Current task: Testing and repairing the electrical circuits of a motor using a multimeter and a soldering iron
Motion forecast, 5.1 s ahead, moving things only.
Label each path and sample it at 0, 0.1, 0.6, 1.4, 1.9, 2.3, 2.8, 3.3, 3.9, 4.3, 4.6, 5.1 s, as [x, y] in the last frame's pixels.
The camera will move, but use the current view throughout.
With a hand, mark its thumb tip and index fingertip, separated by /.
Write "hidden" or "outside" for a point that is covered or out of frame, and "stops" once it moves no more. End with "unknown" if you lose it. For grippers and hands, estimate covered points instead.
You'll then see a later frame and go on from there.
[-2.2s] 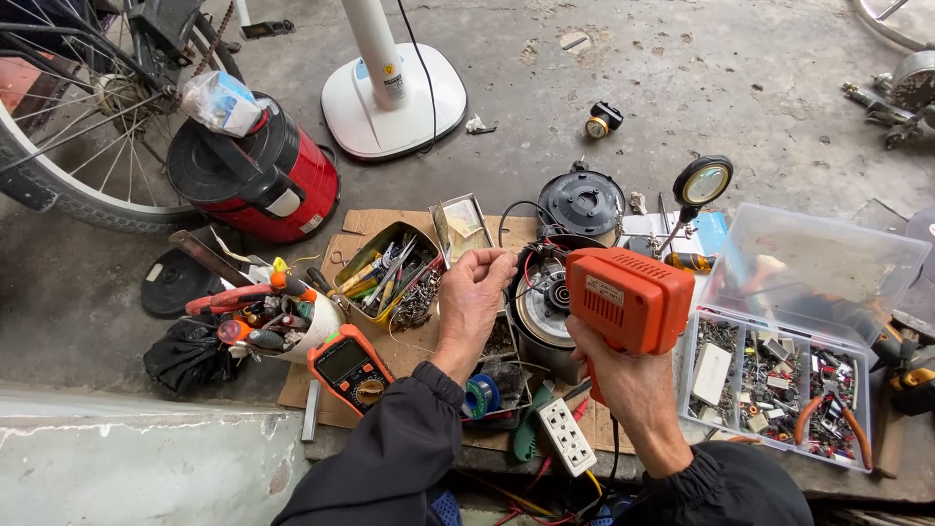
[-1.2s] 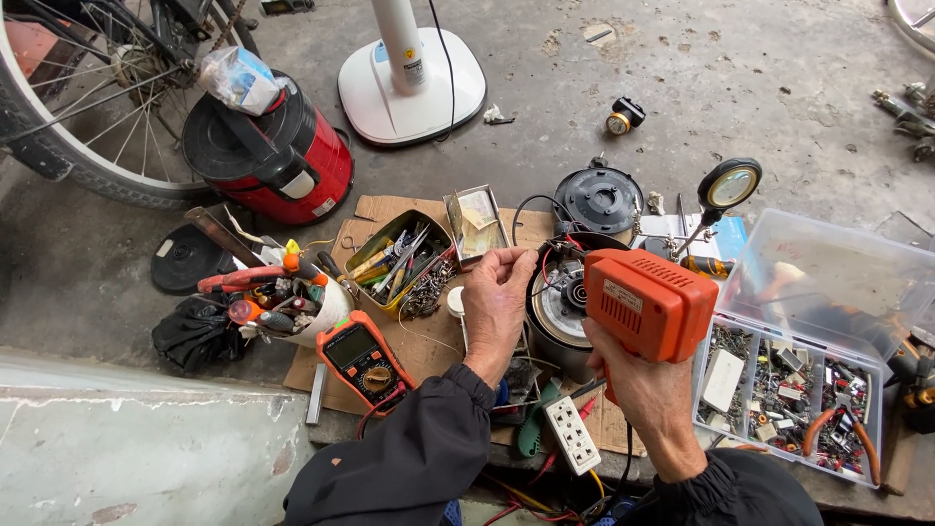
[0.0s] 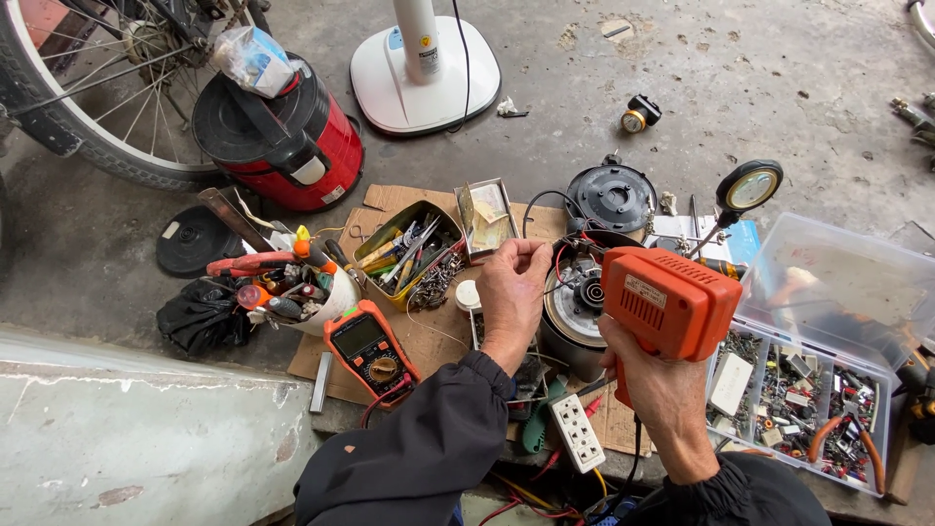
right hand: [609, 325]/[635, 276] [609, 326]/[637, 275] [608, 324]/[615, 305] [603, 323]/[614, 299] [608, 320]/[637, 269] [605, 321]/[616, 294] stops

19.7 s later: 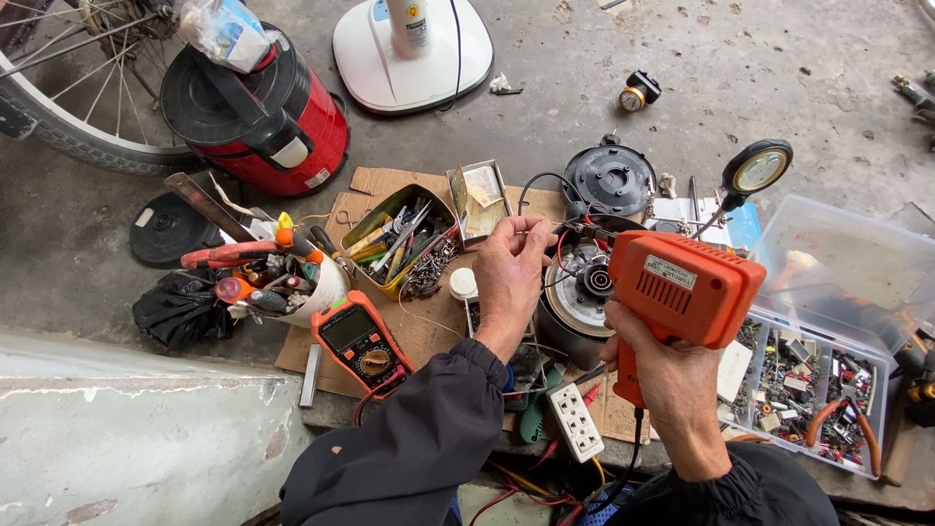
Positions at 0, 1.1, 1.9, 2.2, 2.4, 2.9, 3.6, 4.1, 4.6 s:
orange soldering gun: [682, 291] [678, 288] [693, 289] [694, 288] [694, 287] [690, 287] [692, 286] [698, 280] [702, 284]

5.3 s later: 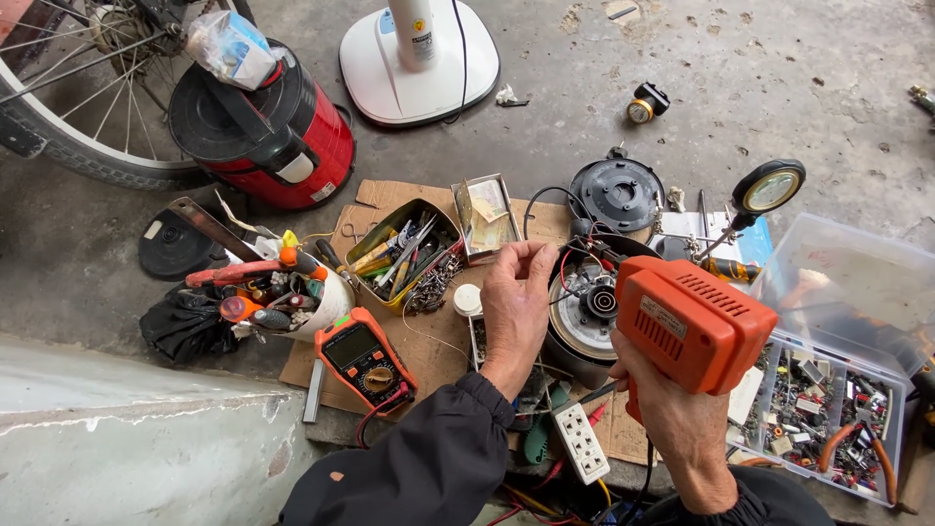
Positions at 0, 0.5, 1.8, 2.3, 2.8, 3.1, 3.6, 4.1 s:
left hand: [550, 251]/[551, 255] [536, 231]/[540, 236] [547, 237]/[546, 240] stops
right hand: [622, 341]/[651, 292] [625, 340]/[636, 309] stops

